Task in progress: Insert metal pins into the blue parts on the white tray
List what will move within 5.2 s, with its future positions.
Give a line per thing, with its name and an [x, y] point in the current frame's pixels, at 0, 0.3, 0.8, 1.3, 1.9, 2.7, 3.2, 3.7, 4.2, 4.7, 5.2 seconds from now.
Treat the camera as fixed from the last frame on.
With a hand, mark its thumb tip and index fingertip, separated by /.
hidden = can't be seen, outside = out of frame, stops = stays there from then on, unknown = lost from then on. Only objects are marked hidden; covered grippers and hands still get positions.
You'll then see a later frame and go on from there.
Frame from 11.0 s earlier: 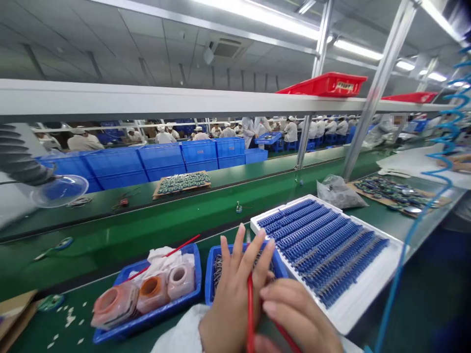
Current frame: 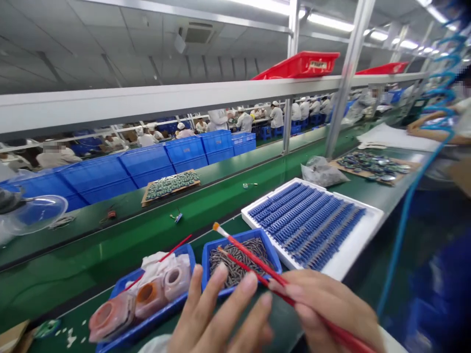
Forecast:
pair of red paintbrushes: hidden [332, 338] [166, 220] [220, 273] [261, 261] [268, 267] [272, 277] [265, 266] [280, 265] stops
small bunch of metal pins: hidden hidden hidden hidden [256, 238] [259, 239] [269, 238] [268, 236] [282, 237] stops
left hand: [243, 320]/[259, 298] [283, 254]/[305, 232] [226, 213]/[220, 189] [236, 223]/[248, 218] [248, 239]/[259, 239] [249, 243]/[263, 239] [261, 243]/[268, 243] [261, 238]/[268, 233] [273, 240]/[279, 238] stops

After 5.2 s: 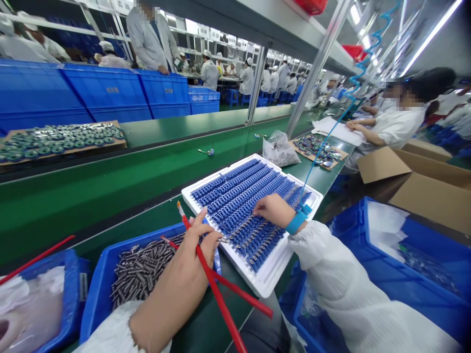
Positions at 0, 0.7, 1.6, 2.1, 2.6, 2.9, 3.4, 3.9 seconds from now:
pair of red paintbrushes: [215, 280] [216, 291] [217, 284] [217, 282] [221, 282] [218, 288] [219, 280] [218, 280]
small bunch of metal pins: [224, 239] [225, 241] [224, 241] [225, 240] [229, 243] [238, 231] [261, 207] [259, 209]
left hand: [214, 244]/[222, 239] [215, 246]/[222, 244] [215, 244]/[221, 245] [216, 245]/[221, 245] [215, 249]/[223, 250] [214, 248]/[226, 243] stops
right hand: [255, 211]/[256, 212] [234, 239]/[226, 247] [261, 210]/[261, 211] [257, 210]/[258, 211] [235, 244]/[232, 237] [254, 226]/[245, 230] [263, 207]/[262, 208] [262, 208]/[263, 209]

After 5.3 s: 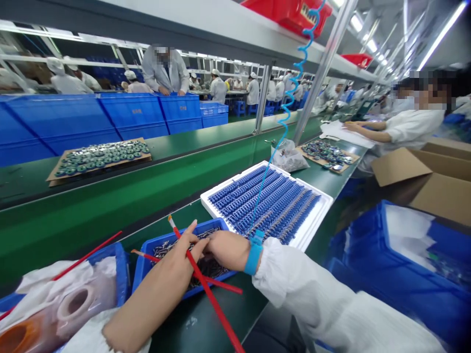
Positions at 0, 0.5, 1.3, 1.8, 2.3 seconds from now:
pair of red paintbrushes: [200, 278] [216, 267] [200, 263] [197, 263] [205, 268]
left hand: [186, 253]/[207, 238] [207, 238]/[218, 233] [202, 241]/[216, 231] [201, 243]/[213, 223] [204, 241]/[214, 224]

